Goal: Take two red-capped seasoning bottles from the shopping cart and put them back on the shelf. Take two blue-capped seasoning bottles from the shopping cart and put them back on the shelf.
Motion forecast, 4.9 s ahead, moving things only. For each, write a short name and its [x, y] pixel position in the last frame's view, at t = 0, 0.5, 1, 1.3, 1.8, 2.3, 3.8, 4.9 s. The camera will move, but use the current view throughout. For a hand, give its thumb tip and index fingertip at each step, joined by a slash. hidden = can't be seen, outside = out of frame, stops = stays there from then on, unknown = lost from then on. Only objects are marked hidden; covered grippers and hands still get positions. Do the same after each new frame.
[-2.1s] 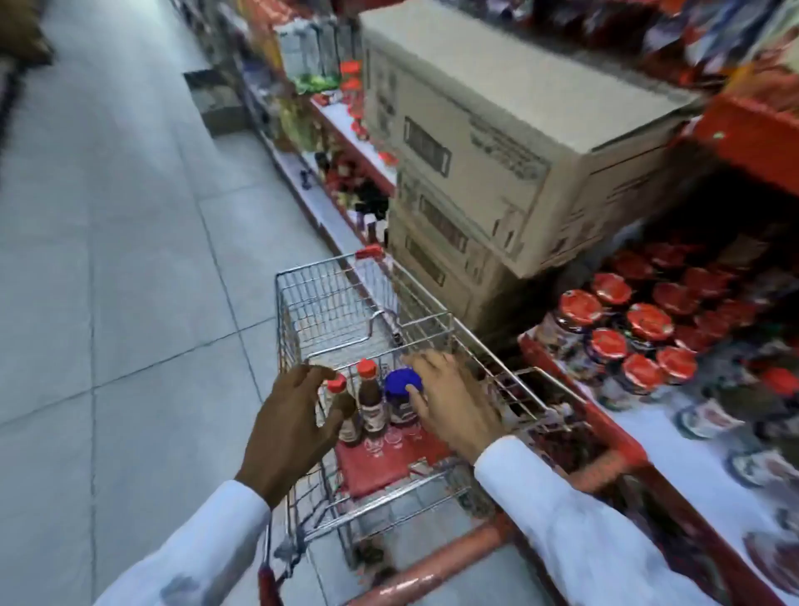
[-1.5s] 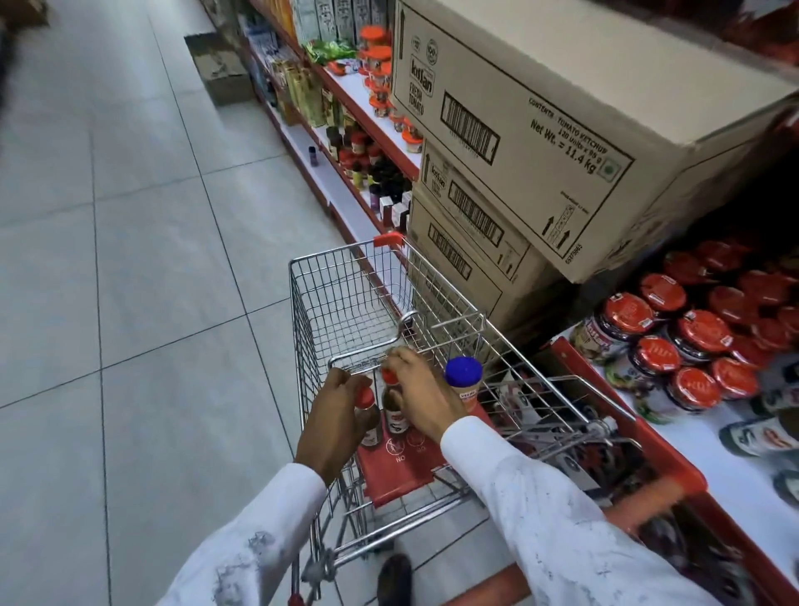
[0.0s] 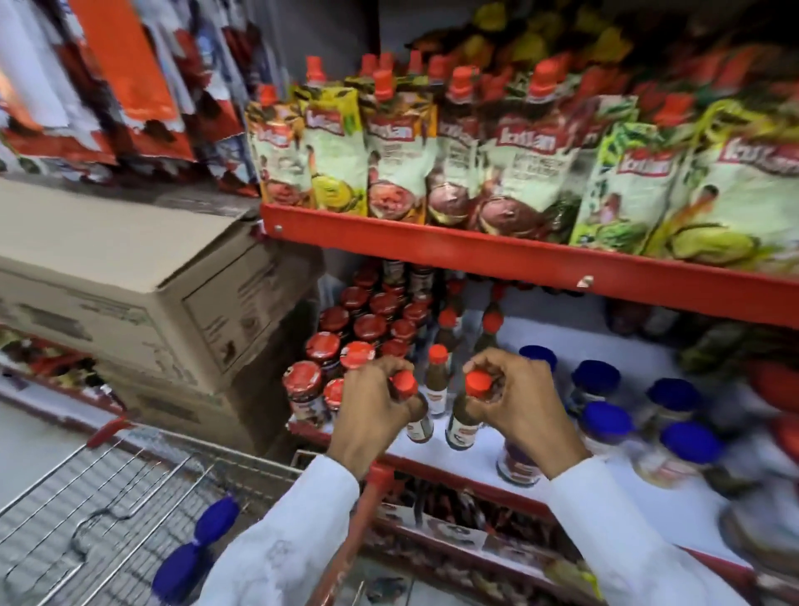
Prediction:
blue-capped seasoning jar: [182, 575] [182, 575] [182, 575] [182, 575] [179, 584] [211, 564] [400, 458] [620, 475]
blue-capped seasoning jar: [220, 525] [220, 525] [220, 525] [220, 525] [219, 532] [228, 535] [486, 428] [671, 493]
left hand: [419, 405]/[419, 379] [425, 405]/[432, 381] [426, 397]/[421, 364] [311, 444]/[301, 399] [141, 605]/[137, 574] [193, 589]/[178, 547] [427, 508]/[421, 427] [630, 486]/[638, 452]
right hand: [476, 406]/[465, 376] [484, 414]/[475, 389] [476, 412]/[471, 388] [375, 428]/[369, 377] [215, 538]/[196, 504] [222, 536]/[198, 511] [476, 470]/[484, 397] [710, 497]/[697, 470]

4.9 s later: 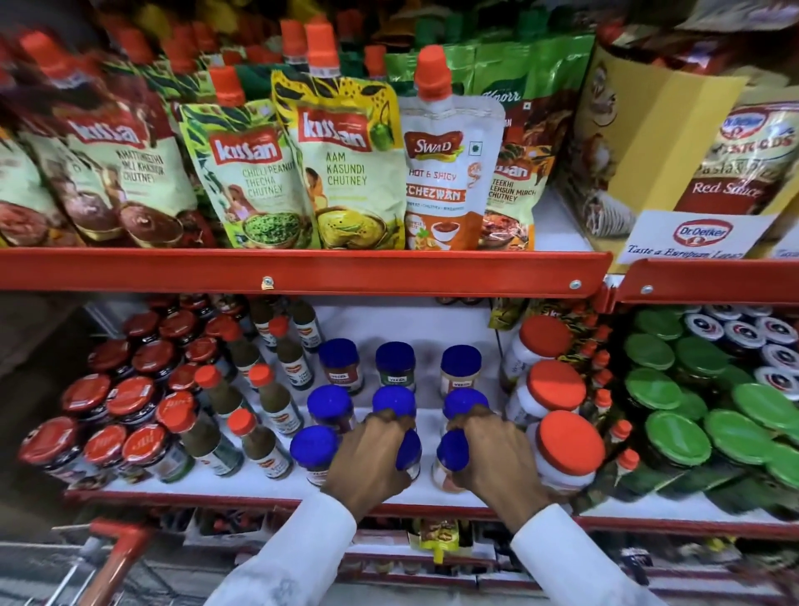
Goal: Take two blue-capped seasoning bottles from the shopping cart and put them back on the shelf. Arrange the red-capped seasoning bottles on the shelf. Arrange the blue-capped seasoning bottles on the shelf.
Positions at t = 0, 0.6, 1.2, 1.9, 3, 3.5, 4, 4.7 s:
blue-capped seasoning jar: [407, 455] [388, 458] stops
blue-capped seasoning jar: [452, 460] [473, 459] stops
left hand: [401, 469]/[409, 432] [323, 445]/[322, 410] [150, 452]/[151, 421] [190, 436]/[187, 402] [193, 441]/[186, 411] [189, 441]/[184, 414] [191, 444]/[183, 416] [213, 423]/[204, 407]
right hand: [462, 461]/[455, 437] [397, 441]/[389, 375] [219, 441]/[224, 396] [239, 444]/[241, 415] [227, 451]/[235, 421] [232, 451]/[240, 419] [231, 452]/[241, 420] [335, 461]/[347, 421]

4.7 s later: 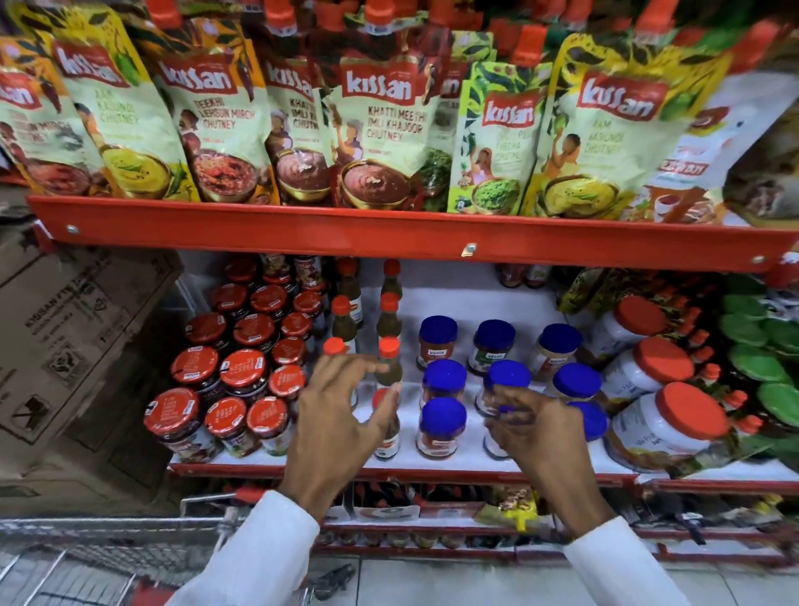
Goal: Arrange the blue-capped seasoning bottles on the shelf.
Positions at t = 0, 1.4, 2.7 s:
blue-capped seasoning jar: [502, 435] [517, 431] [524, 430]
blue-capped seasoning jar: [584, 427] [584, 427] [568, 435]
left hand: [393, 388]/[383, 372] [488, 440]/[509, 405] [581, 447]/[579, 420]
right hand: [490, 427]/[495, 390] [539, 438]/[526, 410] [620, 442]/[603, 413]

